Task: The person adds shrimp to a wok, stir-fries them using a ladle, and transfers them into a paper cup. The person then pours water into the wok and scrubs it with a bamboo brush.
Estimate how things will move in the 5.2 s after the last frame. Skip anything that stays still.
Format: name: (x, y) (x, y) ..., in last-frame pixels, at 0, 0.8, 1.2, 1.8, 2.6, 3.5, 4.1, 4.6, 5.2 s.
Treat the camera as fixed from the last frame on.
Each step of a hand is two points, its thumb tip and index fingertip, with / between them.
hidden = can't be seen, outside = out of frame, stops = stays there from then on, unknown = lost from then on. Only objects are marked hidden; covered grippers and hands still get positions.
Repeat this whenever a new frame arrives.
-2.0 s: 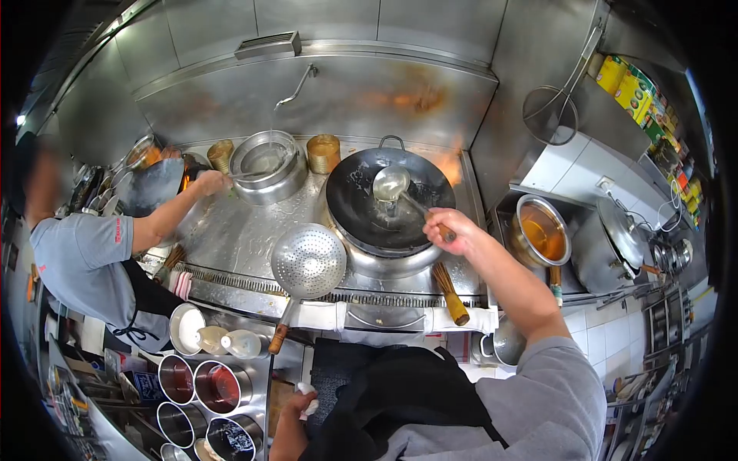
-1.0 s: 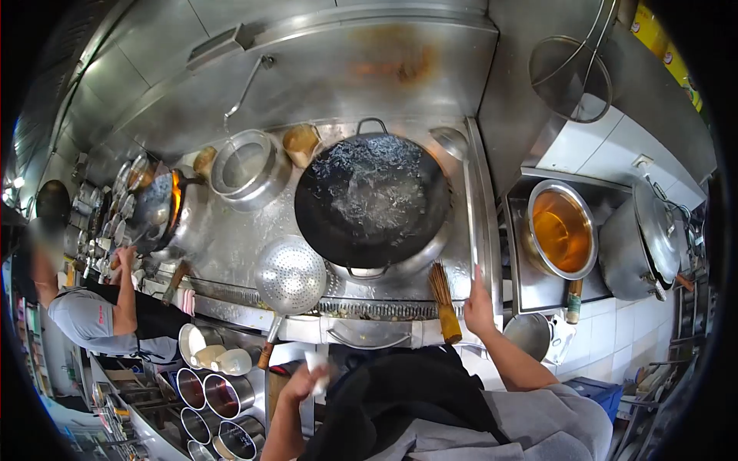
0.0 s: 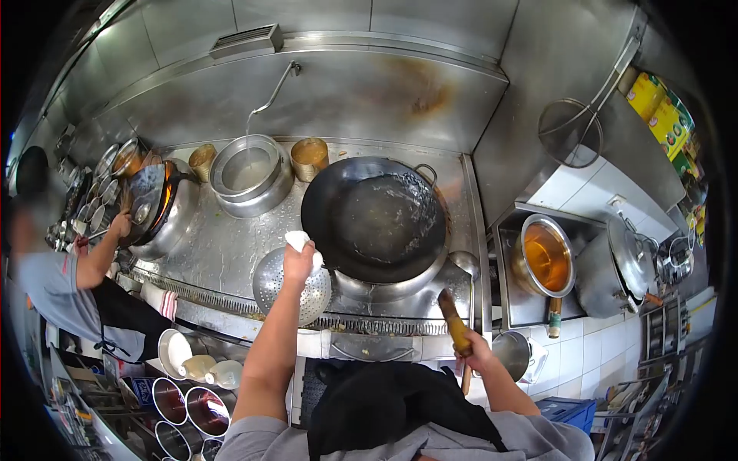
black two-handled wok: (375, 220) (374, 219) (374, 220) (375, 219) (373, 217) (375, 217) (375, 217) (375, 216) (361, 227)
bamboo wok brush: (454, 322) (359, 252) (370, 207) (360, 201) (357, 198) (361, 213) (365, 201) (397, 181) (445, 272)
small folded white cloth: (302, 247) (310, 253) (311, 253) (311, 254) (314, 258) (311, 252) (311, 252) (309, 245) (288, 260)
left hand: (313, 247)/(309, 246) (322, 256)/(304, 247) (322, 256)/(304, 247) (325, 258)/(310, 250) (324, 258)/(310, 250) (326, 258)/(314, 246) (323, 255)/(316, 246) (323, 247)/(319, 244) (303, 271)/(300, 261)
right hand: (462, 338)/(459, 327) (374, 251)/(374, 243) (378, 221)/(385, 219) (369, 219)/(374, 213) (370, 215)/(375, 199) (374, 227)/(377, 218) (377, 221)/(382, 210) (407, 201)/(411, 191) (456, 290)/(453, 278)

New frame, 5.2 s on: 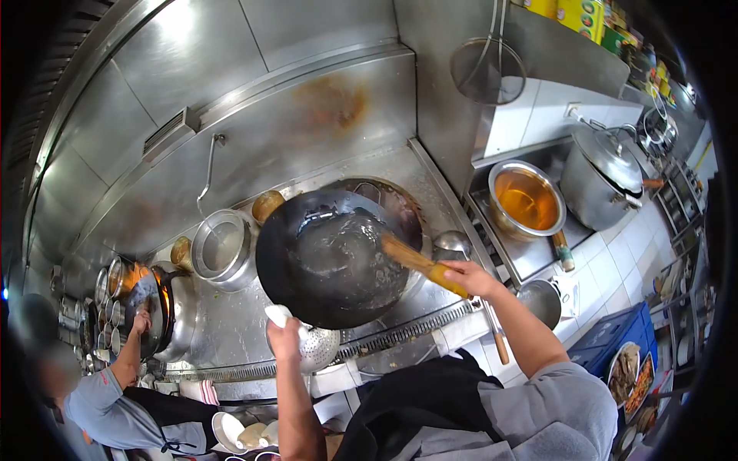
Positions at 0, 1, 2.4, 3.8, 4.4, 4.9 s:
black two-handled wok: (333, 258) (353, 233) stops
bamboo wok brush: (424, 265) (445, 254) (308, 252) (340, 272) (333, 283) (368, 165)
small folded white cloth: (279, 317) (297, 285) (363, 307) (359, 324) (341, 370) (345, 373)
left hand: (295, 321)/(291, 313) (316, 293)/(297, 286) (367, 301)/(366, 300) (360, 321)/(361, 318) (348, 378)/(325, 365) (378, 312)/(370, 297)
right hand: (441, 278)/(436, 267) (457, 261)/(452, 262) (321, 257)/(322, 246) (351, 267)/(352, 258) (347, 280)/(345, 272) (375, 184)/(380, 173)

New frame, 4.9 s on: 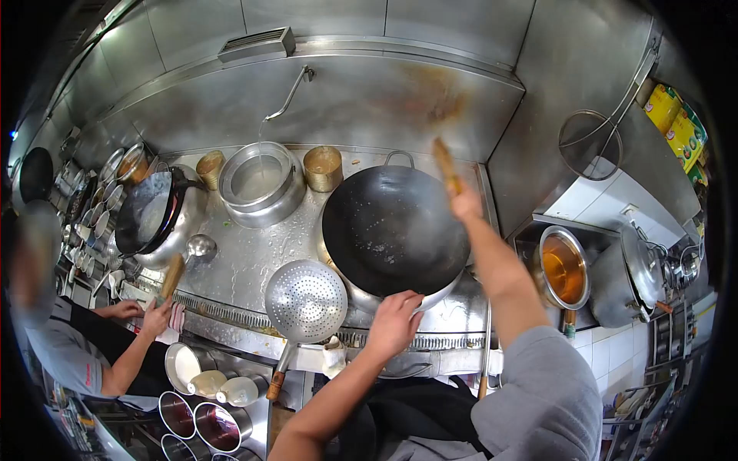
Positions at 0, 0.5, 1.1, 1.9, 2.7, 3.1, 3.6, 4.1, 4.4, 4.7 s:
bamboo wok brush: (447, 169) (480, 200) (456, 336) stops
left hand: (415, 316)/(414, 298) (422, 307)/(415, 306) (421, 307)/(418, 302) (368, 424)/(365, 416) (357, 449)/(354, 442) (399, 407)/(405, 399) (390, 388)/(394, 381) (398, 404)/(395, 398) (393, 415)/(391, 406) (400, 434)/(406, 425)
right hand: (450, 191)/(457, 183) (485, 217)/(492, 212) (461, 351)/(467, 339) (438, 386)/(440, 380) (377, 456)/(379, 455) (402, 411)/(397, 403) (386, 415)/(387, 404) (394, 435)/(383, 423) (392, 432)/(392, 416) (393, 429)/(391, 406)

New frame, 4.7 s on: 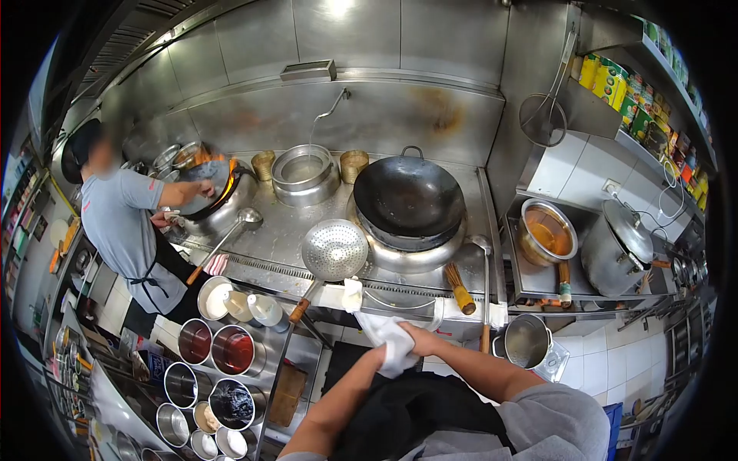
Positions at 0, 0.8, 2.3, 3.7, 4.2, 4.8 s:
long-handled steel ladle: (480, 243) (483, 245) (311, 147) (481, 201) (481, 227) (353, 138)
left hand: (405, 357)/(411, 347) (351, 384)/(348, 383) (311, 398)/(310, 399) (311, 398)/(312, 393) (309, 398)/(310, 391) (316, 443)/(314, 438)
right hand: (399, 349)/(398, 326) (465, 337)/(465, 323) (325, 184)/(327, 169) (485, 271)/(494, 249) (484, 318)/(494, 294) (363, 181)/(370, 171)

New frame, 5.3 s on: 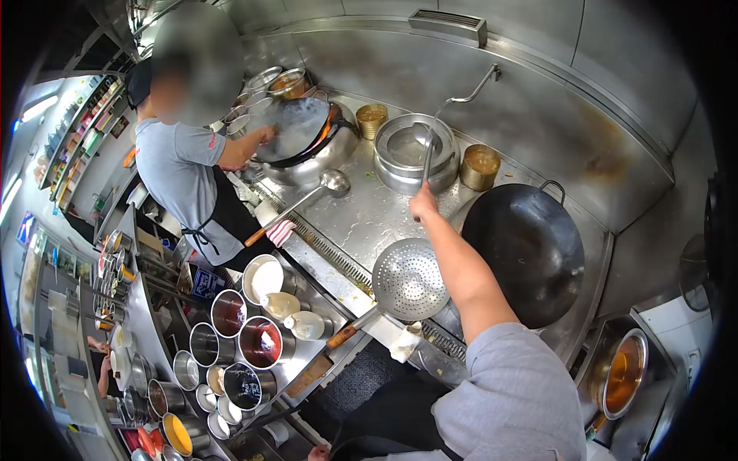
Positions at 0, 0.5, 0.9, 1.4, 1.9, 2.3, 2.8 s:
long-handled steel ladle: (426, 135) (434, 141) (517, 193) (507, 376) (515, 293) (482, 321) hidden
left hand: (325, 445)/(328, 439) (324, 444)/(326, 440) (305, 433)/(306, 422) (303, 430)/(307, 422) (306, 445)/(306, 437) outside outside
right hand: (418, 199)/(424, 181) (447, 163)/(449, 167) (531, 239)/(531, 243) (519, 399)/(523, 399) (502, 370)/(520, 342) (460, 402)/(437, 388) (442, 418)/(416, 403)

